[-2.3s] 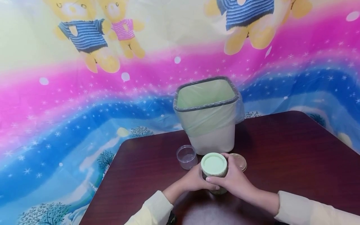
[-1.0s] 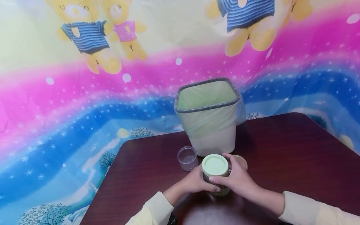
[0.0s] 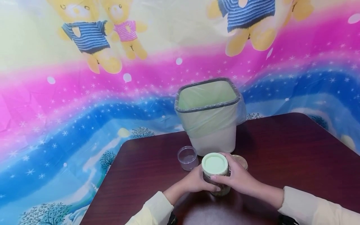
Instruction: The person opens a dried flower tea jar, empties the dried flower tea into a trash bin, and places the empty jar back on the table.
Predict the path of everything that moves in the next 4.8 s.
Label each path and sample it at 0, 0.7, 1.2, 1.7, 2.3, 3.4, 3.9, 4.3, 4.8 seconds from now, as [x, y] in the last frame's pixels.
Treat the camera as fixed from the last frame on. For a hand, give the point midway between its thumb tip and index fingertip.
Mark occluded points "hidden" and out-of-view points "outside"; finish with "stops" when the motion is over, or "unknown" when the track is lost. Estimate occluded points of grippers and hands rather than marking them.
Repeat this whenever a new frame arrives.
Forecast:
light green jar lid: [215, 163] [228, 151] [245, 144] [250, 145] [250, 146] [247, 148] stops
right hand: [216, 166] [230, 153] [247, 145] [249, 147] [249, 149] [254, 153] [254, 141] [253, 117] [252, 91]

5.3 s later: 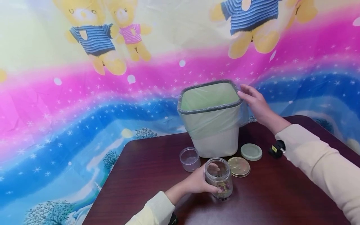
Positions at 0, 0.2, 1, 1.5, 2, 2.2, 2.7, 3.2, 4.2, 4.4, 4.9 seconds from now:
clear glass jar: [219, 179] [220, 179] [218, 179] [213, 175] [195, 156] [185, 146] [167, 124] [162, 106] [174, 90] [176, 90] [177, 89]
left hand: [222, 179] [222, 179] [222, 179] [216, 175] [199, 156] [188, 145] [170, 122] [164, 104] [178, 91] [178, 90] [182, 88]

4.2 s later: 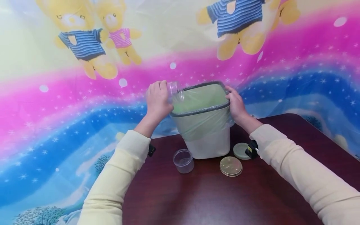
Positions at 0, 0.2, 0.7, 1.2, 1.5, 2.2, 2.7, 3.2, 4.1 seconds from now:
clear glass jar: [165, 93] [166, 93] [168, 92] [168, 91] [169, 91] [171, 89] [173, 88] [175, 88] [182, 87]
left hand: [168, 94] [169, 92] [172, 91] [174, 90] [175, 90] [178, 88] [180, 89] [182, 90] [191, 90]

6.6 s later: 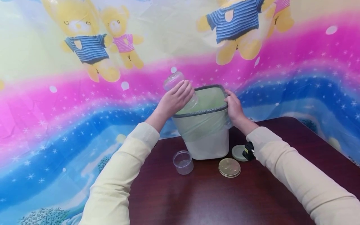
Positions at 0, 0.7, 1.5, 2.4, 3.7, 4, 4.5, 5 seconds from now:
clear glass jar: [181, 91] [174, 91] [162, 96] [154, 111] [181, 143] [192, 152] [199, 160] [203, 166]
left hand: [190, 91] [179, 91] [165, 96] [156, 108] [184, 141] [194, 150] [202, 159] [206, 164]

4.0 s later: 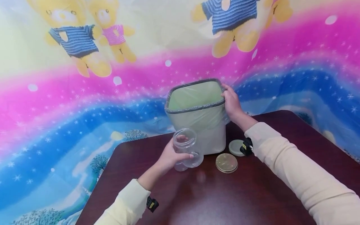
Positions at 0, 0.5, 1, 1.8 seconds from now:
clear glass jar: [188, 148] [196, 157] [200, 162] [203, 164]
left hand: [191, 146] [199, 155] [203, 160] [205, 162]

